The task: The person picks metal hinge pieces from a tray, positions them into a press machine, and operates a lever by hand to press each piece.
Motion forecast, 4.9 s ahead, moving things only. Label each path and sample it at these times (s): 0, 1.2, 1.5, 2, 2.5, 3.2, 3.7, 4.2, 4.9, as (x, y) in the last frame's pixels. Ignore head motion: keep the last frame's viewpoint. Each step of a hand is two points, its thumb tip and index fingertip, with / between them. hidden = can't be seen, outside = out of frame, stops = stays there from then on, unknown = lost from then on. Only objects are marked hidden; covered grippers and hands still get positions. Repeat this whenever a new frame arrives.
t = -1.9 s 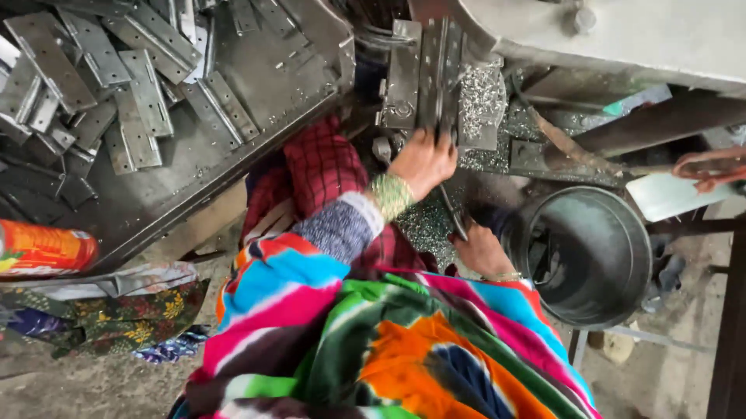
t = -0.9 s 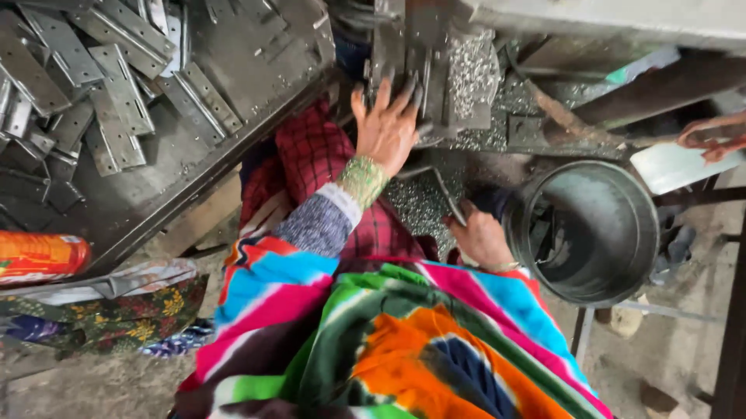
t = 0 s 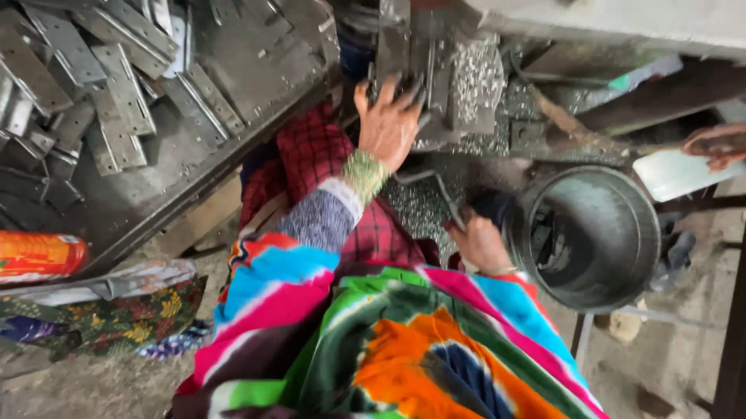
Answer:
bent metal press lever: (431, 173) (433, 181) (441, 188) (433, 170) (433, 172) (433, 173) (431, 172) (431, 177) (430, 169)
perforated metal hinge piece: (424, 77) (423, 113) (432, 144) (424, 97) (431, 93) (429, 91) (430, 78) (430, 74) (435, 60)
left hand: (426, 109)/(421, 90) (422, 156)/(423, 115) (409, 141)/(425, 119) (400, 113)/(400, 92) (433, 144)/(442, 118) (418, 146)/(418, 104) (420, 121)/(414, 104) (420, 115)/(416, 106) (422, 112)/(414, 110)

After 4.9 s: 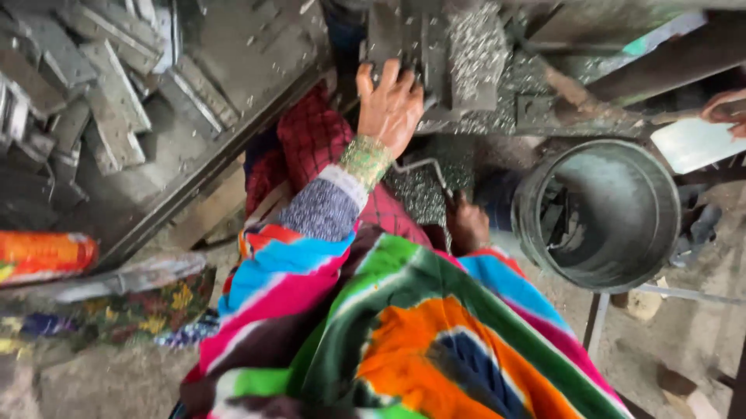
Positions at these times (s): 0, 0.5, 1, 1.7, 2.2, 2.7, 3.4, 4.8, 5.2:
bent metal press lever: (429, 161) (430, 165) (432, 177) (433, 169) (431, 167) (431, 166) (430, 172) (426, 152) (421, 150)
perforated metal hinge piece: (424, 49) (421, 43) (424, 44) (427, 38) (425, 32) (426, 39) (426, 43) hidden hidden
perforated metal hinge piece: (197, 99) (197, 99) (197, 99) (197, 99) (197, 99) (197, 99) (197, 99) (158, 85) (146, 105)
left hand: (413, 103)/(406, 101) (427, 90)/(407, 89) (411, 78)/(405, 66) (407, 59)/(405, 57) (416, 83)/(413, 58) (409, 81)/(401, 72) (409, 79)/(404, 69) (192, 88)/(183, 83) (175, 109)/(133, 86)
right hand: (446, 206)/(454, 200) (449, 218)/(463, 200) (452, 226)/(462, 216) (455, 211)/(464, 202) (455, 217)/(464, 200) (453, 215)/(460, 207) (447, 203)/(455, 204) (452, 202)/(464, 193) (452, 200)/(465, 192)

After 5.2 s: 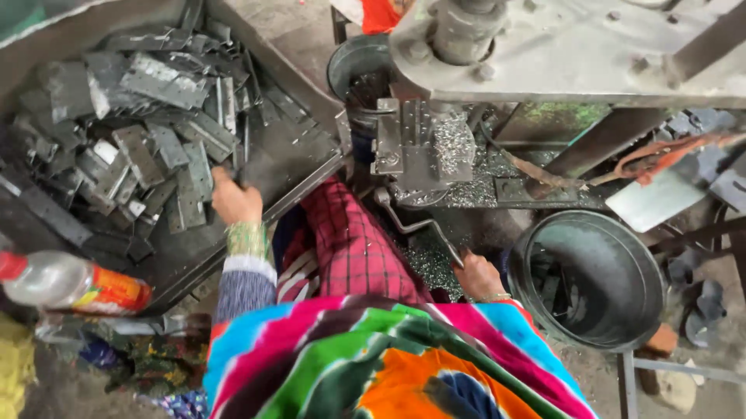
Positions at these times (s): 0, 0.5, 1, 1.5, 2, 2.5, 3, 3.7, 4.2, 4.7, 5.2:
bent metal press lever: (425, 223) (434, 235) (448, 263) (428, 233) (432, 243) (429, 244) (428, 233) (434, 243) stops
perforated metal hinge piece: (228, 177) (399, 196) (413, 194) (414, 176) (419, 173) (415, 169) (413, 162) (417, 165) (419, 151) (420, 147) (416, 145)
left hand: (243, 184)/(220, 168) (379, 204)/(382, 192) (422, 234)/(424, 214) (424, 211)/(411, 176) (423, 210)/(410, 191) (417, 202)/(409, 184) (414, 194)/(409, 189) (412, 192)/(409, 185) (424, 176)/(414, 167) (409, 160)/(406, 159) (407, 159)/(409, 154)
right hand: (454, 265)/(465, 259) (459, 280)/(469, 273) (453, 287)/(462, 280) (448, 277)/(457, 270) (447, 280)/(456, 278) (454, 288)/(465, 276) (451, 277)/(464, 267) (454, 291)/(466, 286) (451, 284)/(461, 279) (451, 287)/(462, 286) (449, 276)/(457, 274)

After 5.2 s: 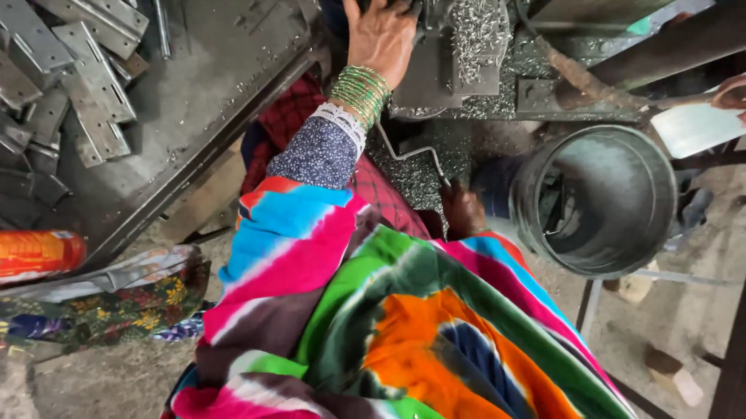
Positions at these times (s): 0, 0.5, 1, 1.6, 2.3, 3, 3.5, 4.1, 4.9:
bent metal press lever: (425, 149) (433, 143) (434, 141) (446, 164) (427, 155) (427, 151) (427, 154) (430, 147) (433, 148)
perforated metal hinge piece: (424, 14) (430, 87) (430, 90) (432, 85) (426, 66) (423, 39) (429, 16) (430, 0) hidden
left hand: (407, 37)/(410, 27) (401, 102)/(420, 74) (442, 109)/(432, 93) (434, 134)/(437, 113) (418, 123)/(415, 78) (419, 99)/(412, 65) (433, 69)/(419, 43) (409, 28)/(411, 13) (405, 50)/(403, 29)

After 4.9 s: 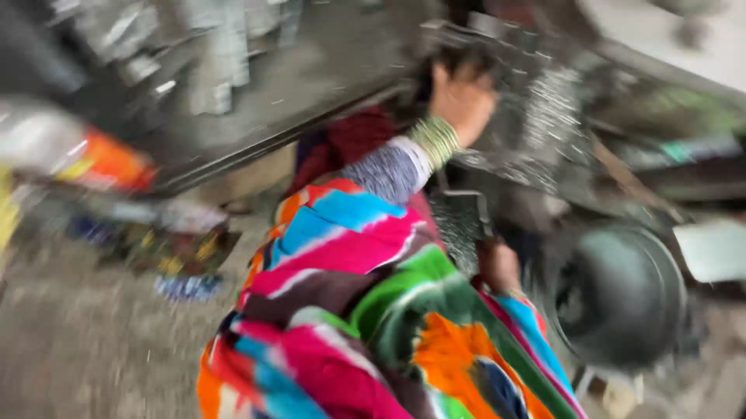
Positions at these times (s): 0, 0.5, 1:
left hand: (487, 98)/(490, 81) (258, 68)/(226, 32) (258, 75)/(246, 35)
right hand: (476, 239)/(483, 233) (487, 239)/(494, 234) (485, 233)/(500, 229)

